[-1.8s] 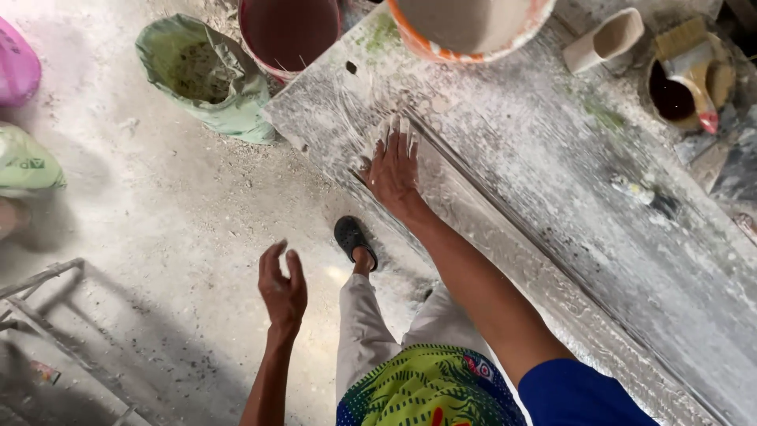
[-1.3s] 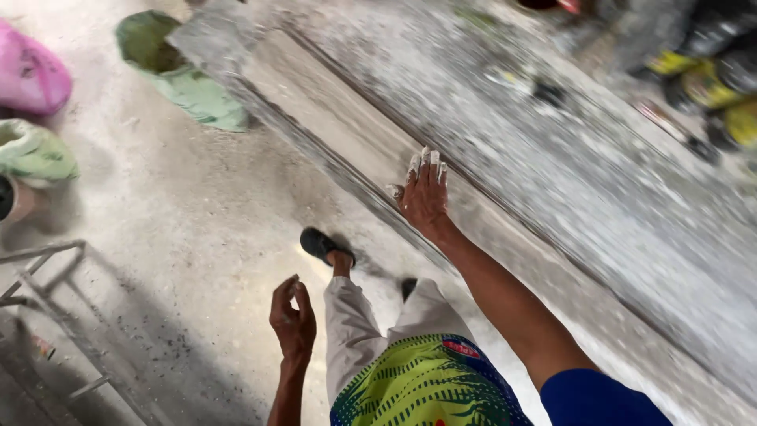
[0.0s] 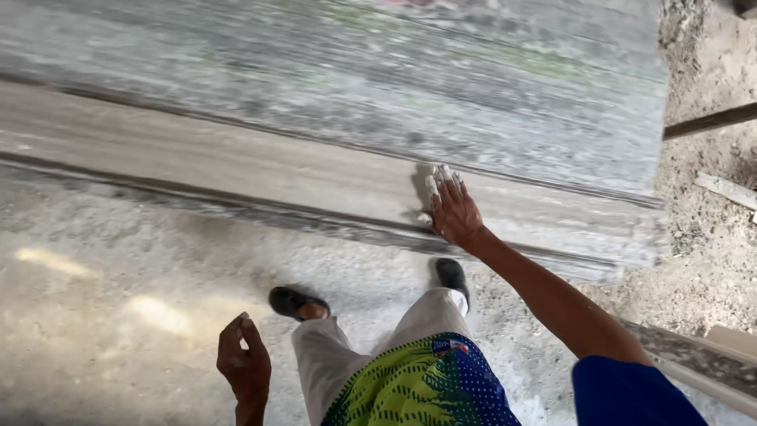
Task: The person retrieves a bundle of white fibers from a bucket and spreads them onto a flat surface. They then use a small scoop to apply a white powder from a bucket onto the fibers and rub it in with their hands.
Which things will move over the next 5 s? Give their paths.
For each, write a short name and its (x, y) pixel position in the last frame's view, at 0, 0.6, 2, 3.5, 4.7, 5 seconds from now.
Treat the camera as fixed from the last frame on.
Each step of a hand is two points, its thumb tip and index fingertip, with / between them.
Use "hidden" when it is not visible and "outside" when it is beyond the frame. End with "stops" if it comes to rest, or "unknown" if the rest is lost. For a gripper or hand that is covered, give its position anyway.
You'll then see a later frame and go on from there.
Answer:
left hand: (248, 323)/(244, 316) (467, 293)/(460, 287) (260, 353)/(258, 348) outside outside outside
right hand: (432, 215)/(437, 193) (633, 253)/(636, 226) (297, 160)/(286, 156) outside outside outside

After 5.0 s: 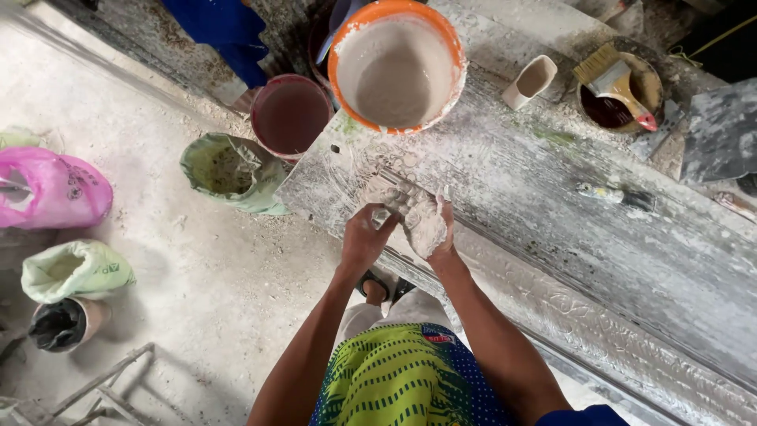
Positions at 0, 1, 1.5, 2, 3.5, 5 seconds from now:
bundle of white fibers: hidden hidden hidden hidden outside (338, 233)
left hand: (399, 217)/(384, 207) (329, 199)/(336, 190) (298, 200)/(303, 191) (299, 195)/(305, 184) outside (328, 236)/(333, 227)
right hand: (450, 192)/(405, 182) (405, 210)/(406, 199) (404, 210)/(405, 202) (383, 223)/(404, 214) (386, 220)/(397, 207) (355, 250)/(363, 249)

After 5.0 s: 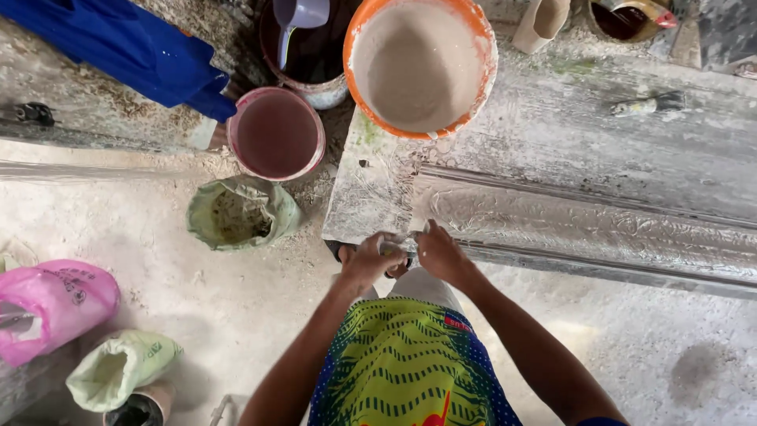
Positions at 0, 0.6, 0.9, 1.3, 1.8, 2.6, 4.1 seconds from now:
bundle of white fibers: (402, 243) (404, 198) (399, 197) (391, 199) (416, 197) (424, 205) (424, 204)
left hand: (406, 254)/(401, 242) (408, 197)/(405, 196) (405, 201)/(403, 197) (389, 208)/(390, 198) (394, 193)/(396, 187) (419, 189)/(409, 187) (412, 218)/(407, 196)
right hand: (418, 250)/(424, 245) (419, 204)/(413, 177) (405, 217)/(416, 180) (395, 211)/(403, 195) (415, 200)/(415, 195) (416, 229)/(428, 209) (417, 236)/(430, 217)

